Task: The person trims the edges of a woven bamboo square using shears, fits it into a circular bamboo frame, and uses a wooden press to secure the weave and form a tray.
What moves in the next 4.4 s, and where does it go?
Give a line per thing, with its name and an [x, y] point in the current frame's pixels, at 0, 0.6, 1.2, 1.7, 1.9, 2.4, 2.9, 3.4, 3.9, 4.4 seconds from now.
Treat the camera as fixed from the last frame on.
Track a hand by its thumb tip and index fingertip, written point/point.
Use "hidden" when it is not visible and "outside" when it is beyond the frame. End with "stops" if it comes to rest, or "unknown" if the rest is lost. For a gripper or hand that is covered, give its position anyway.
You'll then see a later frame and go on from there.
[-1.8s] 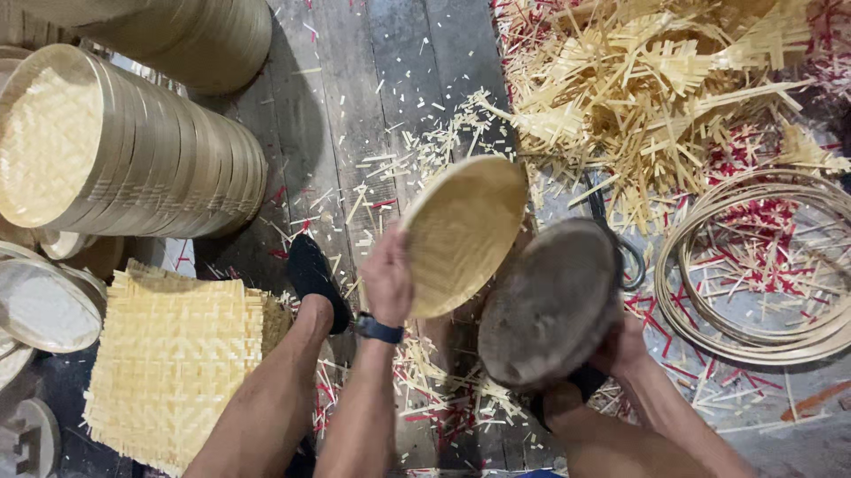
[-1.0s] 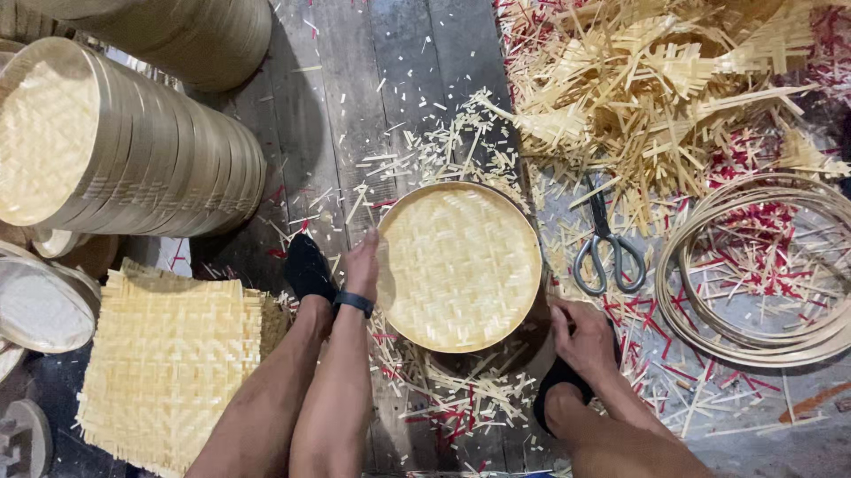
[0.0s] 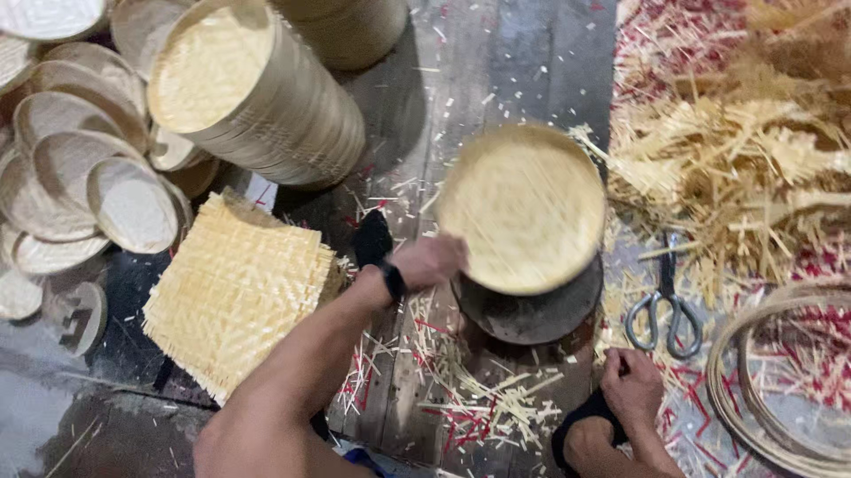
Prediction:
round woven bamboo tray: [521, 208] [192, 64] [182, 55] [182, 53] [184, 57] [194, 62] stops
woven bamboo square mat: [237, 292] [237, 292] [237, 292] [237, 292] [237, 292] [237, 292] [231, 300] [357, 216] [519, 267] [523, 273]
left hand: [453, 267]/[467, 259] [229, 124]/[244, 108] [219, 120]/[237, 103] [228, 113]/[234, 92] [230, 103]/[238, 92] [249, 181]/[226, 132] [294, 343]/[273, 319] [357, 302]/[355, 282] [479, 315]/[476, 318] [450, 273]/[444, 272]
right hand: [612, 351]/[615, 355] [612, 343]/[615, 346] [611, 340]/[614, 343] [608, 336]/[611, 339] [608, 337]/[611, 340] [613, 336]/[615, 338] [611, 339]/[616, 340] [620, 337]/[623, 342] [625, 301]/[612, 299] [591, 311]/[616, 298]

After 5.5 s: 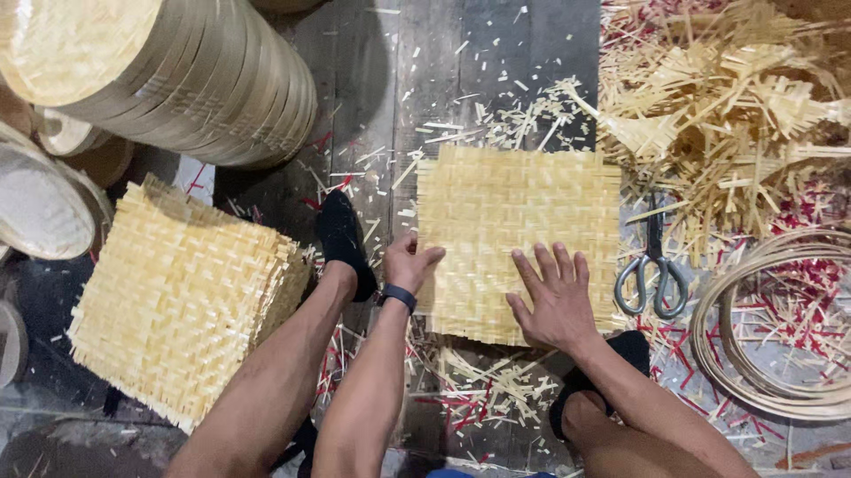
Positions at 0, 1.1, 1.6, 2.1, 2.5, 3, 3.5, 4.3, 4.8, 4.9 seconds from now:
bunch of bamboo hoops: [785, 325] [785, 325] [835, 328] [839, 331] outside [840, 331] [850, 338] [845, 344] stops
left hand: [440, 251]/[424, 248] [428, 242]/[372, 219] [414, 228]/[358, 213] [411, 234]/[366, 222] [410, 236]/[369, 224] [407, 234]/[369, 221] [407, 234]/[366, 222] [409, 230]/[370, 218] [402, 237]/[366, 226] [402, 237]/[364, 225]
right hand: [510, 296]/[517, 251] [699, 375]/[709, 367] [776, 384]/[799, 372] [762, 366]/[781, 364] [787, 363]/[815, 367] [834, 365]/[842, 360] [816, 360]/[819, 356] [765, 367]/[768, 364] [718, 338]/[717, 335] [727, 341]/[724, 337]

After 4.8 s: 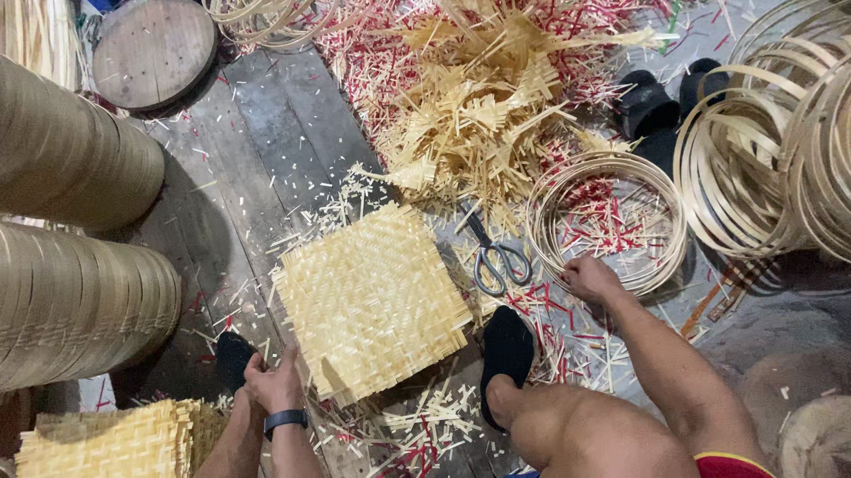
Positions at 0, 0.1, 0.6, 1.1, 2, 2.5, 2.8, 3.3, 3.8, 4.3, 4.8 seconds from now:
thin bamboo hoop: [606, 222] [609, 223] [594, 182] [384, 207] [366, 287] [371, 294] [382, 307] [378, 296] [362, 286] [349, 291] [368, 296]
left hand: [292, 348]/[259, 358] [293, 348]/[257, 358] [294, 327]/[257, 334] [275, 294]/[299, 276] [226, 373]/[264, 374] [256, 330]/[282, 330] [264, 331]/[277, 353] [263, 333]/[278, 357] [260, 340]/[279, 360] [264, 345]/[275, 344] [311, 337]/[303, 332]
right hand: [565, 274]/[567, 272] [570, 272]/[570, 271] [594, 238]/[597, 237] [508, 184]/[498, 189] [447, 188]/[445, 223] [445, 206]/[442, 233] [453, 203]/[475, 234] [461, 208]/[480, 242] [456, 216]/[466, 255] [422, 245]/[423, 237] [424, 264]/[428, 249]

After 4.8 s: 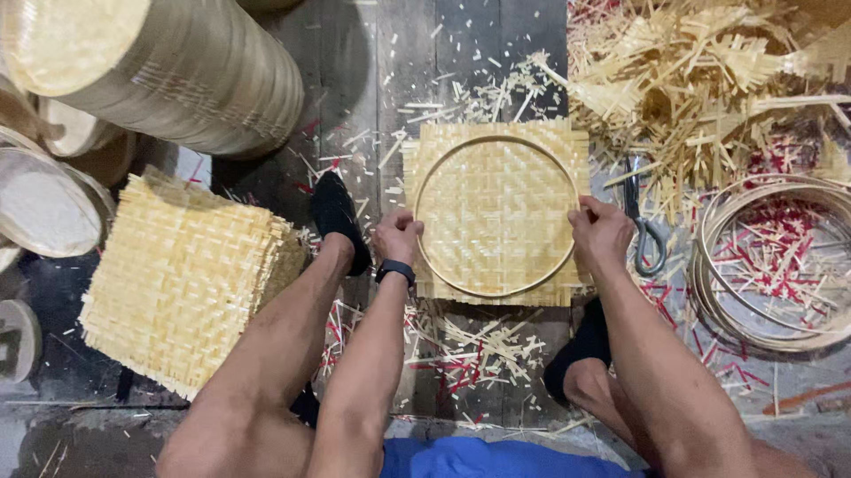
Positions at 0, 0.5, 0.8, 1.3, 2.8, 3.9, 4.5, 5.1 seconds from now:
woven bamboo square mat: [496, 212] [496, 212] [496, 212] [496, 212] [511, 229] [505, 229] [506, 237] [505, 237]
thin bamboo hoop: [496, 215] [496, 217] [500, 223] [501, 226] [511, 235] [506, 232] [506, 240] [507, 240]
left hand: [416, 224]/[411, 215] [418, 225]/[411, 218] [419, 226]/[413, 221] [420, 230]/[414, 226] [501, 152]/[501, 152] [508, 143]/[493, 160] [506, 150]/[492, 163] [442, 188]/[437, 186]
right hand: [574, 214]/[584, 200] [573, 216]/[582, 208] [575, 221]/[581, 218] [573, 220]/[584, 213] [476, 309]/[474, 272] [520, 148]/[520, 153] [560, 165]/[561, 188] [451, 153]/[481, 177]

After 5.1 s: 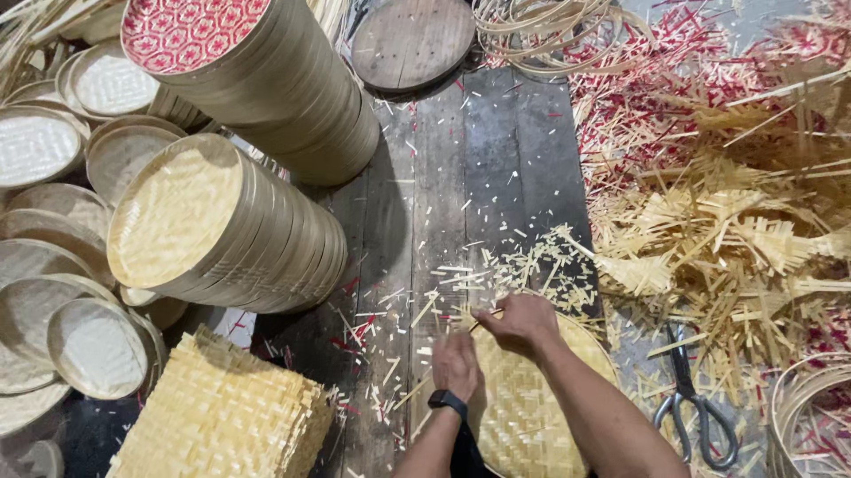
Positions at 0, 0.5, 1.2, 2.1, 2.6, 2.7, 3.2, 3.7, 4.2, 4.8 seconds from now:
dark round wooden press: hidden hidden hidden hidden [562, 413] [562, 420] [560, 420] [528, 404] [551, 406] [554, 420]
woven bamboo square mat: [535, 392] [540, 393] [525, 364] [537, 364] [563, 415] [562, 421] [559, 421] [527, 401] [549, 403] [552, 419]
thin bamboo hoop: [537, 394] [542, 395] [525, 373] [538, 369] [562, 414] [562, 422] [559, 422] [528, 404] [551, 406] [554, 422]
large metal shears: [687, 397] [687, 397] [687, 397] [687, 397] [687, 397] [687, 397] [691, 403] [699, 432] [691, 434] [661, 413]
left hand: [469, 328]/[464, 324] [472, 318]/[470, 337] [451, 360]/[443, 356] [432, 345]/[448, 349] [473, 368]/[467, 363] [492, 375]/[467, 360] [606, 414]/[539, 362] [557, 418]/[495, 349] [577, 438]/[536, 357] [569, 462]/[543, 371]
right hand: [474, 307]/[506, 327] [475, 310]/[508, 321] [755, 432]/[789, 418] [640, 383]/[633, 375] [661, 398]/[646, 399] [666, 406]/[666, 405] [680, 440]/[707, 428] [674, 444]/[699, 459] [674, 453]/[693, 448] [658, 431]/[684, 426]

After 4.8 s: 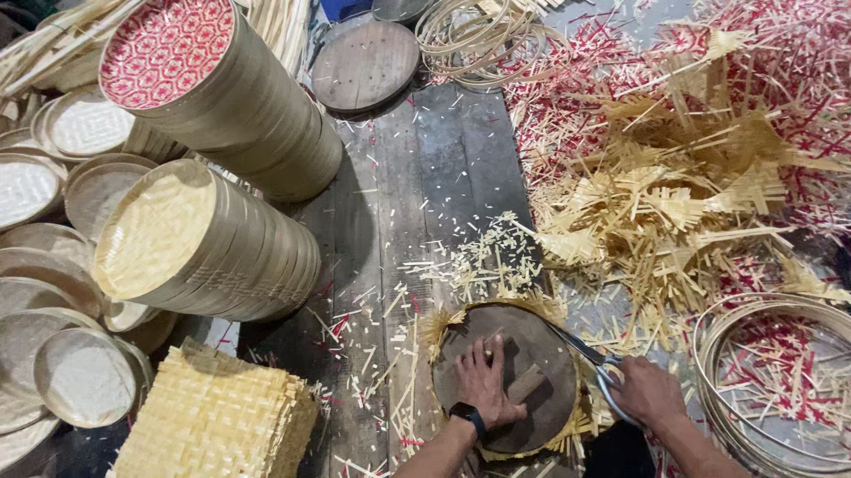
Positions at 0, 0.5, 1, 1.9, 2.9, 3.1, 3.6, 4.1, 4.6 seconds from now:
large metal shears: [598, 361] [594, 361] [592, 358] [591, 358] [584, 360] [567, 351] [562, 352] [568, 352] [576, 356]
left hand: [521, 413]/[493, 335] [515, 421]/[503, 337] [505, 432]/[517, 347] [531, 422]/[484, 341] [541, 394]/[479, 343] [538, 397]/[480, 342] [534, 412]/[494, 342] [522, 427]/[509, 349] [507, 433]/[524, 363]
right hand: [599, 379]/[622, 373] [596, 375]/[615, 360] [593, 375]/[615, 357] [603, 376]/[615, 360] [588, 378]/[611, 355] [589, 369]/[602, 352] [592, 368]/[603, 365] [589, 368]/[599, 353] [595, 371]/[605, 355]

